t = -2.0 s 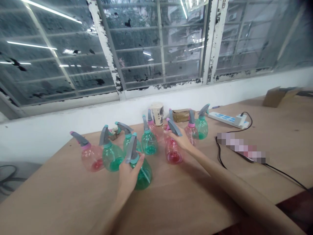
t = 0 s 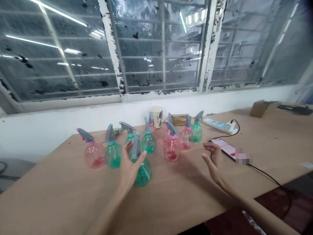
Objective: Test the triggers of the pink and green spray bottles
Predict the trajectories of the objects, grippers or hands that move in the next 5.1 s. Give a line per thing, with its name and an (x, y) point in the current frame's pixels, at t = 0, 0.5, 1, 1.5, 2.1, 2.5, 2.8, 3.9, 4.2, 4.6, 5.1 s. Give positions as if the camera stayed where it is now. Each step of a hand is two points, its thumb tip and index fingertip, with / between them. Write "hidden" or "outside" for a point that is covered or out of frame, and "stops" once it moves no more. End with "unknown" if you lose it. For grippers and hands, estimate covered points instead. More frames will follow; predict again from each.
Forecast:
green spray bottle: (140, 167) (140, 166) (144, 168) (146, 167) stops
left hand: (143, 151)/(131, 141) (148, 145)/(144, 138) (147, 145)/(145, 146) (148, 146)/(146, 141) (148, 145)/(146, 142) (148, 145)/(146, 143) (149, 146)/(147, 147) (150, 146)/(148, 142) (150, 146)/(148, 147) (151, 148)/(150, 145) (150, 148)/(148, 141)
right hand: (201, 153)/(205, 146) (192, 178)/(195, 181) (169, 172)/(172, 173) (167, 170)/(171, 172) (168, 170)/(171, 172) (167, 175)/(167, 173) (165, 179)/(163, 173) (166, 178)/(164, 172) stops

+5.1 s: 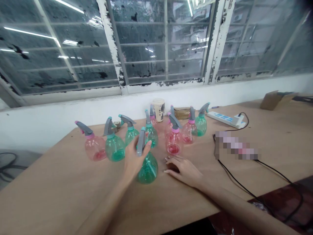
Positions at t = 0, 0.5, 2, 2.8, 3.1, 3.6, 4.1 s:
green spray bottle: (147, 163) (147, 163) (147, 163) (147, 164) (147, 163) (147, 162) (149, 157)
left hand: (150, 142)/(148, 135) (150, 142)/(148, 136) (151, 142)/(149, 136) (149, 142)/(147, 138) (150, 142)/(147, 136) (149, 141)/(142, 132) (151, 149)/(139, 140)
right hand: (166, 172)/(167, 166) (167, 172)/(167, 167) (169, 167)/(168, 164) (169, 166)/(169, 164) (169, 166)/(169, 165) (168, 168)/(168, 166) (172, 172)/(169, 168)

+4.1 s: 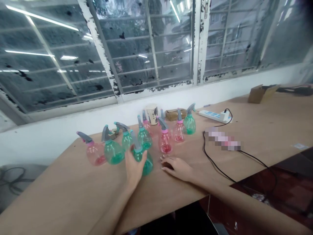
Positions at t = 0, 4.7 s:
green spray bottle: (142, 158) (137, 135)
green spray bottle: (113, 149) (120, 140)
left hand: (143, 151)/(133, 143) (126, 148)/(115, 144)
right hand: (164, 169)/(161, 166) (175, 133)/(180, 125)

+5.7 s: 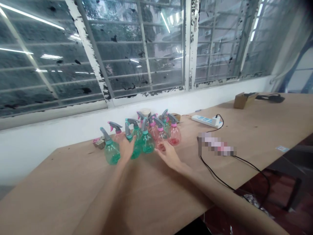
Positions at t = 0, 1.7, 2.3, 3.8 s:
green spray bottle: (132, 144) (154, 175) (161, 170) (161, 171)
left hand: (135, 135)/(128, 133) (160, 188)/(146, 165) (159, 191)/(149, 166) (164, 163)/(152, 144)
right hand: (157, 150)/(158, 147) (138, 162)/(143, 148) (152, 156)/(144, 144) (156, 169)/(157, 148)

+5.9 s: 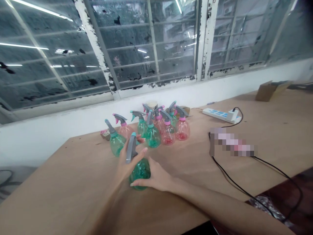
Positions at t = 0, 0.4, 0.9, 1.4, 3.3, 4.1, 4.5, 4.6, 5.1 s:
left hand: (145, 148)/(140, 136) (144, 149)/(140, 138) (143, 150)/(140, 141) (143, 150)/(140, 144) (143, 151)/(143, 145) (143, 155)/(146, 147) (144, 156)/(148, 151) (143, 155)/(147, 151) (146, 156)/(148, 152)
right hand: (133, 187)/(136, 158) (133, 187)/(137, 158) (133, 188)/(137, 157) (134, 187)/(137, 155) (151, 164)/(152, 155) (152, 167)/(152, 156) stops

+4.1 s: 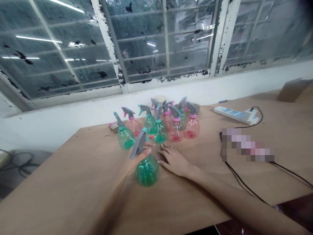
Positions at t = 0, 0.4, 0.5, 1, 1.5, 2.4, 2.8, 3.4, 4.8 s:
left hand: (151, 149)/(153, 142) (151, 150)/(155, 146) (150, 149)/(154, 146) (153, 151)/(155, 147) (149, 149)/(152, 146) (145, 143)/(152, 138) (145, 147)/(151, 146) (149, 151)/(151, 148) (151, 151)/(152, 141)

